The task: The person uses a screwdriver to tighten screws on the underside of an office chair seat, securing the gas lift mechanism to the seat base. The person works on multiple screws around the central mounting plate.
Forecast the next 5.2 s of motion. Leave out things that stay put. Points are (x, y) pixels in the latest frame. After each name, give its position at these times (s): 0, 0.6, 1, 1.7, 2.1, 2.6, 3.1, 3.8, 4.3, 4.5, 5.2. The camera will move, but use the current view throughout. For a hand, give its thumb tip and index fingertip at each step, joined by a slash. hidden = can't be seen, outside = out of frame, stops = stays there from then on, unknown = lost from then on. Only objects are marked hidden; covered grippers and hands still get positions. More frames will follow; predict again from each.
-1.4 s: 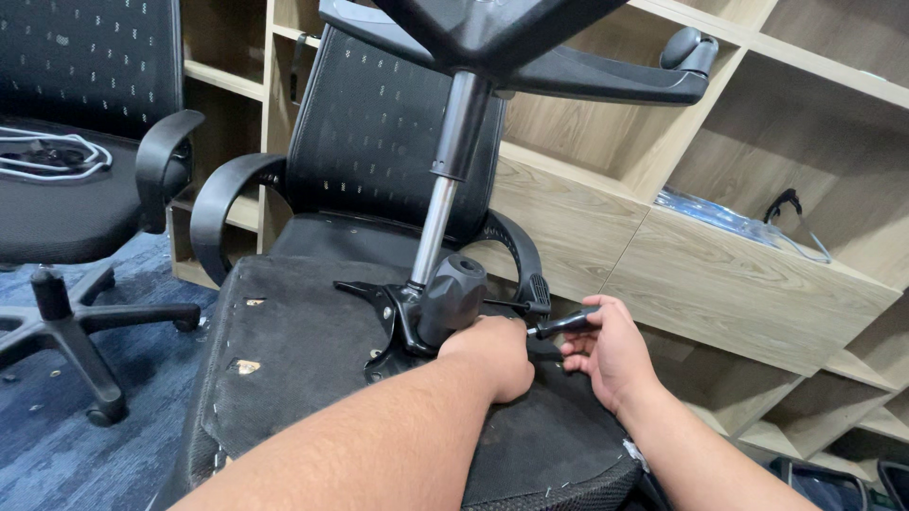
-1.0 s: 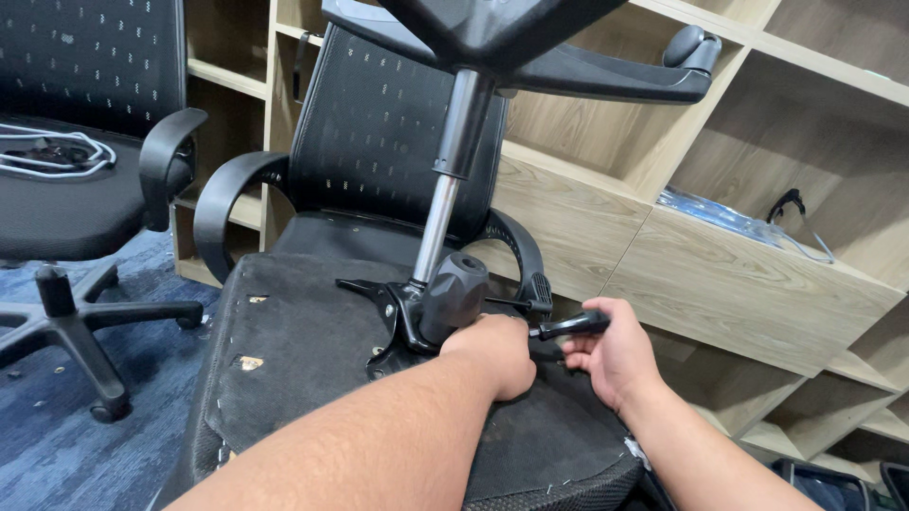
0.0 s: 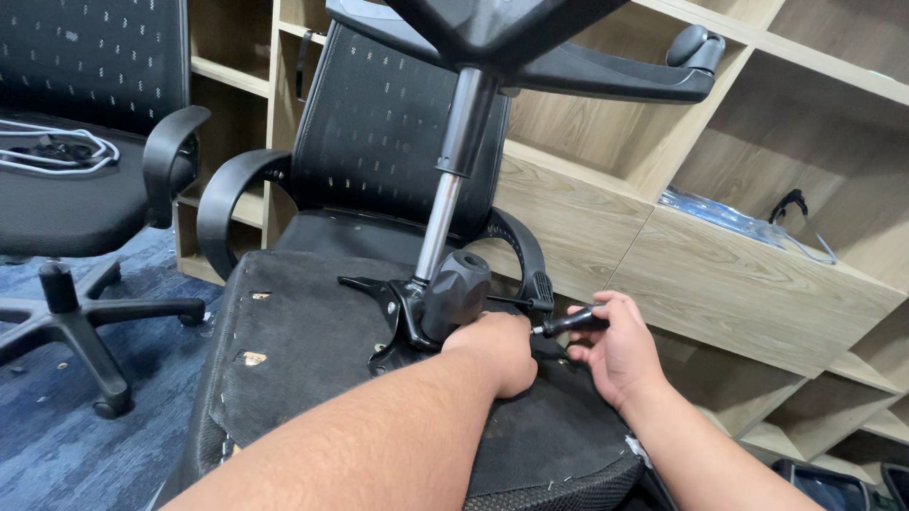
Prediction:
black-handled screwdriver: (565, 324) (565, 325) (563, 325) (597, 311) (591, 327) (573, 302) (556, 295) (556, 313) (555, 311) (570, 310) (619, 317)
left hand: (522, 363)/(519, 339) (522, 364)/(516, 342) (522, 362)/(518, 339) (539, 356)/(550, 278) (530, 361)/(557, 293) (378, 337)/(377, 329) (375, 342)/(380, 339) (382, 314)/(387, 317) (413, 334)/(411, 341) (404, 343)/(404, 335) (401, 351)/(399, 351)
right hand: (604, 308)/(599, 298) (590, 294)/(587, 305) (591, 295)/(591, 302) (641, 299)/(632, 298) (626, 284)/(620, 287) (617, 274)/(613, 279) (605, 267)/(614, 260) (605, 285)/(606, 279) (602, 286)/(613, 275) (613, 292)/(635, 275) (641, 302)/(682, 271)

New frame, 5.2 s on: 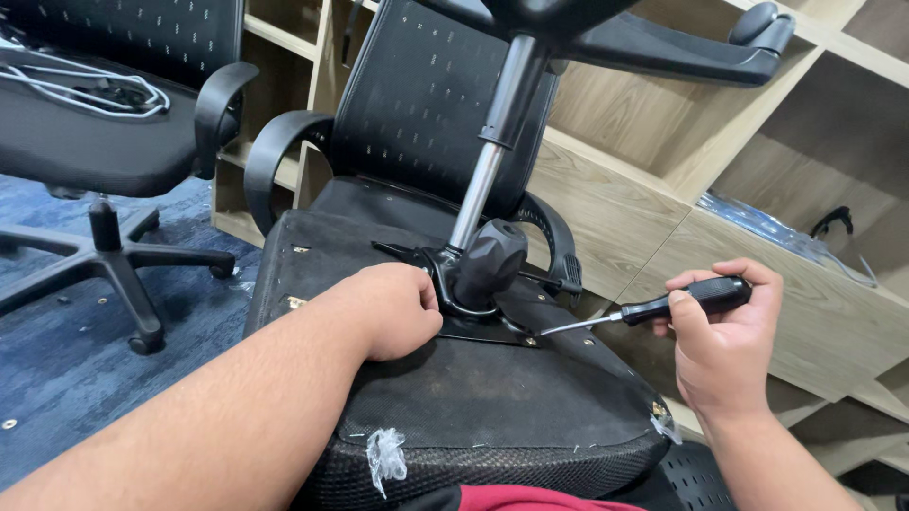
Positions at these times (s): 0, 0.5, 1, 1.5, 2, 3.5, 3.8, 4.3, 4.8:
black-handled screwdriver: (650, 309) (644, 311) (643, 310) (643, 313) (641, 307) (616, 266) (610, 264) (612, 264) (601, 267)
right hand: (676, 297)/(723, 268) (668, 294)/(711, 270) (667, 291)/(707, 269) (667, 293)/(708, 272) (666, 287)/(704, 267) (625, 248)/(644, 205) (621, 249)/(639, 206) (623, 248)/(643, 206) (618, 255)/(634, 215)

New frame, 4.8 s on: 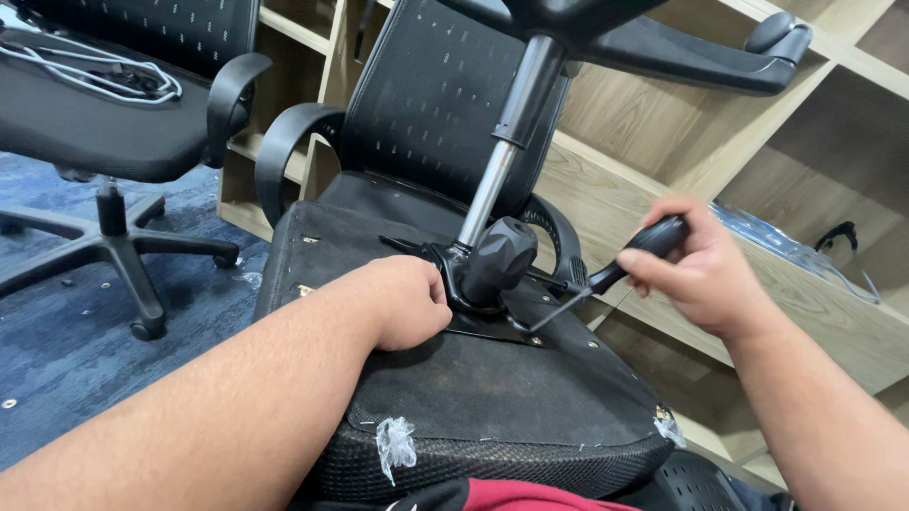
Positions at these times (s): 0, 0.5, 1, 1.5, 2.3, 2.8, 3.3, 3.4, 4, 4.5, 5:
right hand: (628, 263)/(646, 224) (644, 256)/(667, 221) (639, 259)/(659, 220) (636, 258)/(655, 222) (642, 204)/(637, 205) (621, 200)/(618, 200) (652, 219)/(650, 213) stops

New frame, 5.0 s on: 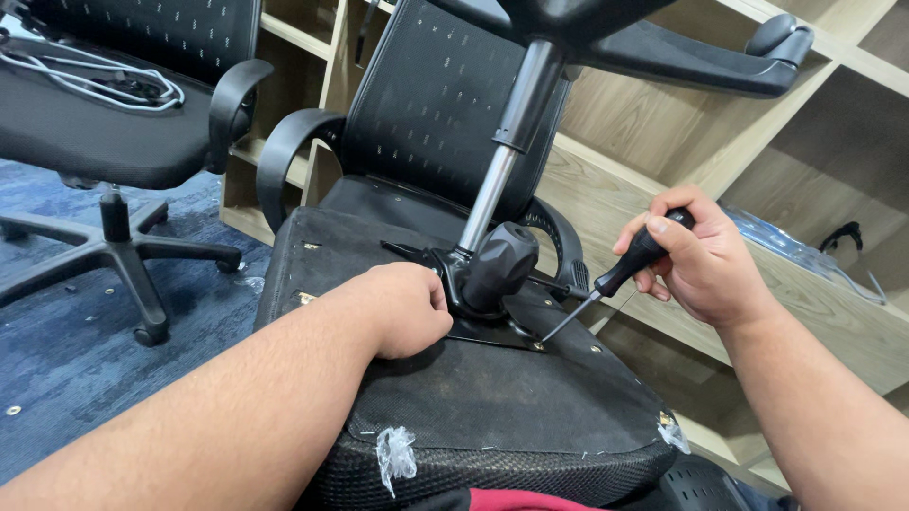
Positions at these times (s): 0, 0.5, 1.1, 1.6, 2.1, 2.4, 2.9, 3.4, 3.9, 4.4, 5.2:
black-handled screwdriver: (616, 274) (614, 276) (604, 266) (604, 268) (606, 269) (606, 269) (612, 274) (624, 272) (548, 266) (513, 250) (385, 212)
left hand: (439, 322)/(436, 325) (439, 321)/(437, 324) (435, 320)/(434, 325) (436, 320)/(434, 323) (437, 321)/(437, 324) (438, 322)/(437, 326) (440, 320)/(439, 324) (439, 319)/(438, 323) (484, 290)/(481, 254) (494, 265)/(502, 244) (400, 188)/(402, 209)
right hand: (657, 220)/(656, 214) (656, 221)/(654, 215) (633, 206)/(632, 206) (625, 203)/(625, 204) (627, 198)/(633, 202) (624, 193)/(632, 198) (637, 197)/(645, 207) (648, 220)/(675, 215) (607, 260)/(622, 228) (557, 294)/(591, 228) (444, 310)/(445, 257)

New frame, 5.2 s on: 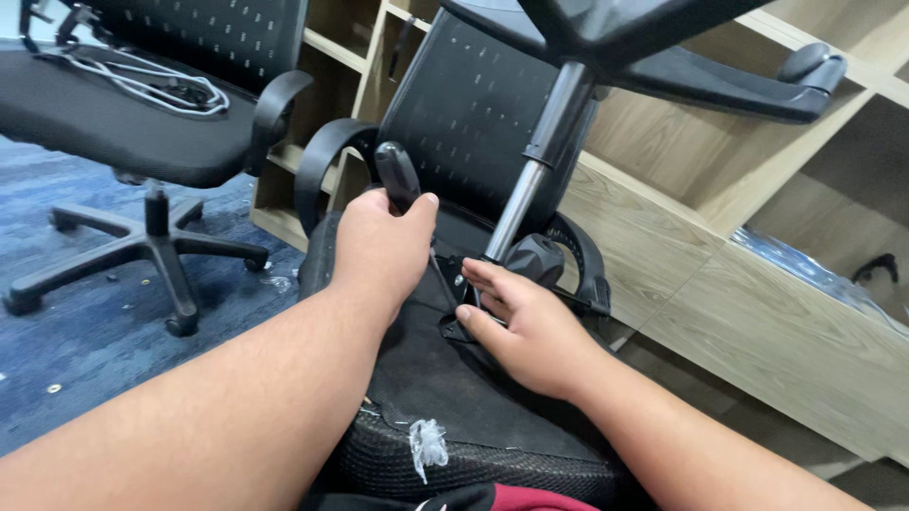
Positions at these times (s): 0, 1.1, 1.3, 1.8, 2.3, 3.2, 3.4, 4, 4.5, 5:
black-handled screwdriver: (415, 220) (405, 220) (399, 229) (407, 257) (423, 238) (389, 271) (398, 259) (399, 256) (400, 243) (402, 257)
left hand: (430, 198)/(430, 218) (442, 163)/(426, 183) (406, 155)/(404, 173) (412, 171)/(411, 190) (412, 167)/(410, 167) (347, 168)/(340, 200) (340, 156)/(348, 178) (387, 158)/(368, 194) (348, 163)/(375, 161) (368, 155)/(374, 184)
right hand: (466, 316)/(468, 265) (435, 330)/(435, 281) (432, 330)/(431, 280) (434, 335)/(431, 287) (433, 332)/(433, 282) (432, 336)/(426, 295) (432, 335)/(429, 291) stops

